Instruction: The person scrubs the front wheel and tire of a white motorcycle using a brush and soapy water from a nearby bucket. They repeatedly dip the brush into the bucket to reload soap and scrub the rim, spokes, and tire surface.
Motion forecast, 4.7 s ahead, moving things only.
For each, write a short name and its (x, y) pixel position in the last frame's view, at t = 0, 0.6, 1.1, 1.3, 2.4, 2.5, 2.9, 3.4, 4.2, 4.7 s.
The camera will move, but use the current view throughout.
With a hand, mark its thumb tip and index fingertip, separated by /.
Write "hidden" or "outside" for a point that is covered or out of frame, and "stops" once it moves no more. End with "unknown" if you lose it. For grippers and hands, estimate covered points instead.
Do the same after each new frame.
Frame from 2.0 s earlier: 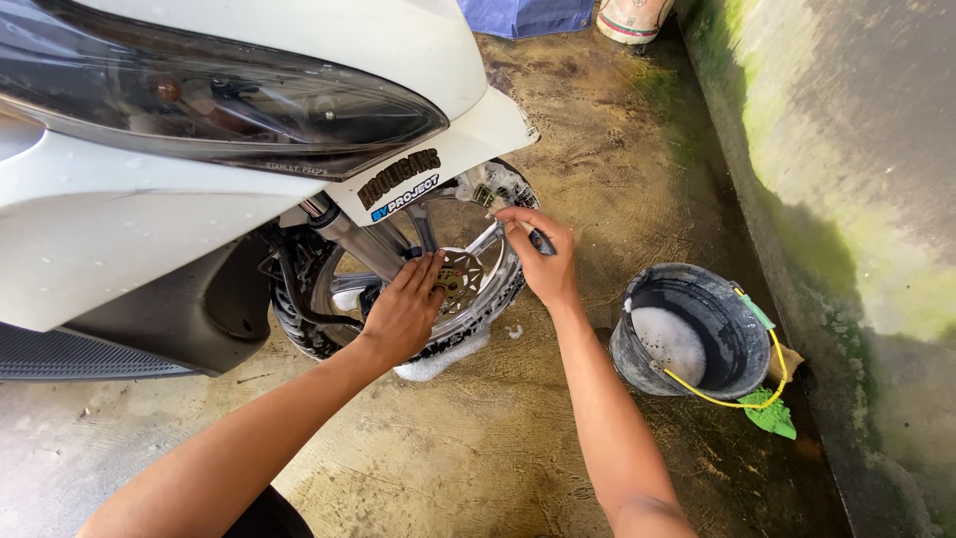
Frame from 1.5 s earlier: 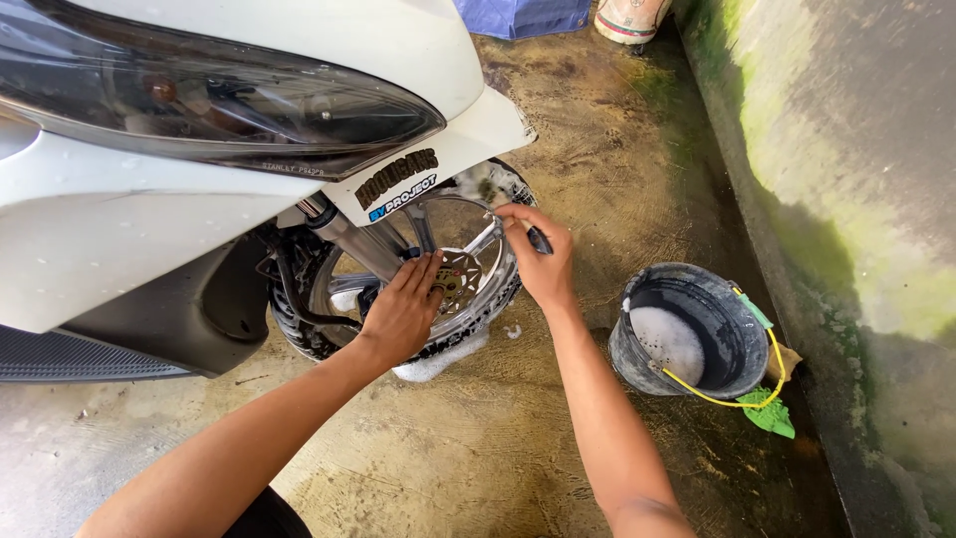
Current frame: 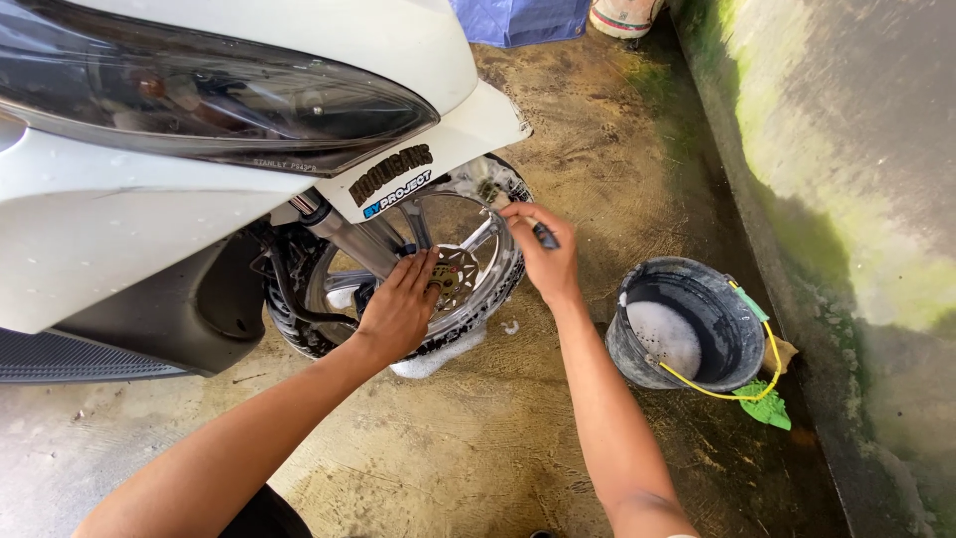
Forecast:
right hand: (512, 222)/(500, 213) (515, 226)/(503, 214) (509, 222)/(497, 210) (519, 220)/(507, 208) (514, 220)/(502, 208) (499, 223)/(487, 211) (502, 225)/(491, 211) (519, 221)/(507, 209) (530, 218)/(520, 208) (517, 225)/(505, 214)

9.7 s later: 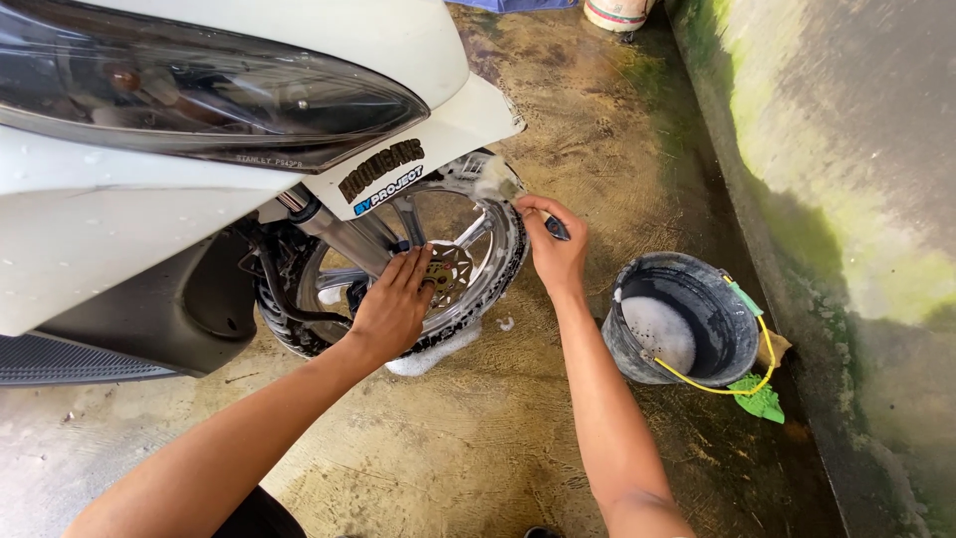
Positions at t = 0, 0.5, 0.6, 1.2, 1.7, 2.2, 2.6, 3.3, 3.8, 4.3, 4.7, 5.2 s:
small paintbrush with dark handle: (530, 208) (532, 209) (536, 211) (532, 210) (536, 209) (523, 211) (524, 209) (504, 212) (505, 212) (492, 213) (490, 216) (497, 213)
right hand: (526, 212)/(516, 200) (529, 217)/(518, 205) (538, 222)/(526, 209) (531, 218)/(519, 206) (533, 217)/(523, 205) (517, 219)/(507, 207) (524, 220)/(512, 203) (500, 223)/(488, 208) (501, 215)/(488, 203) (488, 222)/(474, 208) (482, 222)/(469, 211) (488, 221)/(476, 206)

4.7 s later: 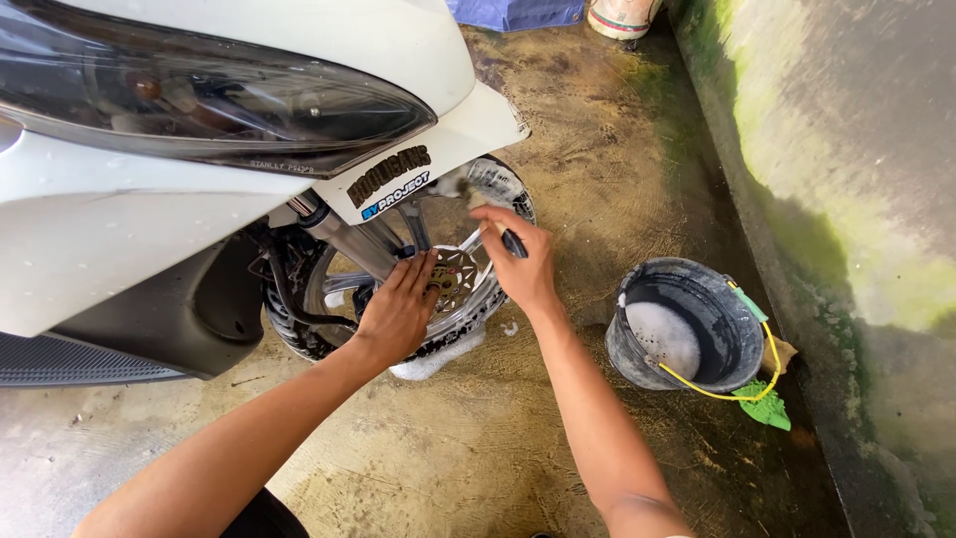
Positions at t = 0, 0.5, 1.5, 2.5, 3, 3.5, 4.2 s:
small paintbrush with dark handle: (491, 218) (499, 216) (491, 215) (507, 211) (511, 211) (508, 211) (527, 212)
right hand: (484, 224)/(471, 213) (490, 223)/(478, 208) (485, 225)/(473, 212) (504, 218)/(494, 204) (509, 215)/(496, 201) (506, 222)/(493, 207) (523, 223)/(511, 208)

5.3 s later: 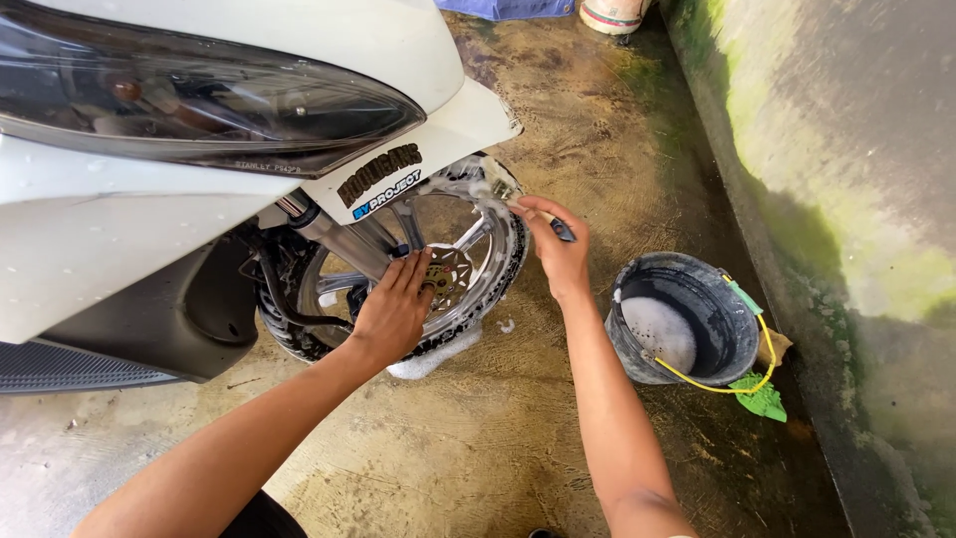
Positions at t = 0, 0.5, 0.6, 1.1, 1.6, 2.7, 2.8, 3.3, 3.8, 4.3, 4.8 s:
right hand: (528, 216)/(521, 197) (533, 219)/(521, 204) (531, 217)/(524, 200) (527, 220)/(519, 203) (537, 225)/(529, 211) (533, 227)/(524, 207) (528, 220)/(521, 203) (513, 222)/(505, 204) stops

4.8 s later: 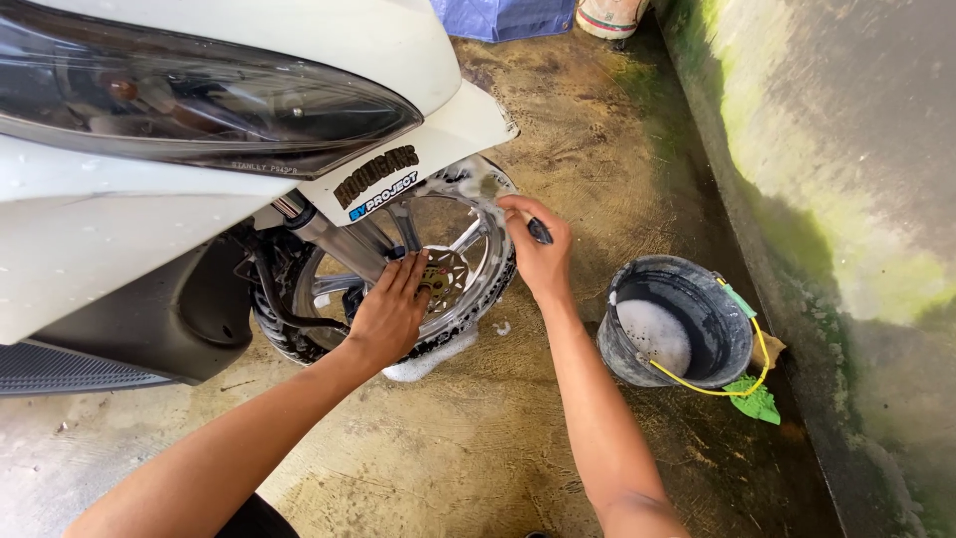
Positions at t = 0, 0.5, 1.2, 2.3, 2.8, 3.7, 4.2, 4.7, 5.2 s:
small paintbrush with dark handle: (514, 209) (503, 212) (514, 207) (543, 220) (550, 217) (554, 217) (550, 219) stops
right hand: (509, 219)/(498, 202) (496, 225)/(486, 210) (514, 220)/(500, 204) (540, 229)/(533, 216) (546, 224)/(540, 204) (553, 222)/(549, 203) (543, 224)/(540, 209) (536, 228)/(531, 211) (541, 223)/(538, 208)

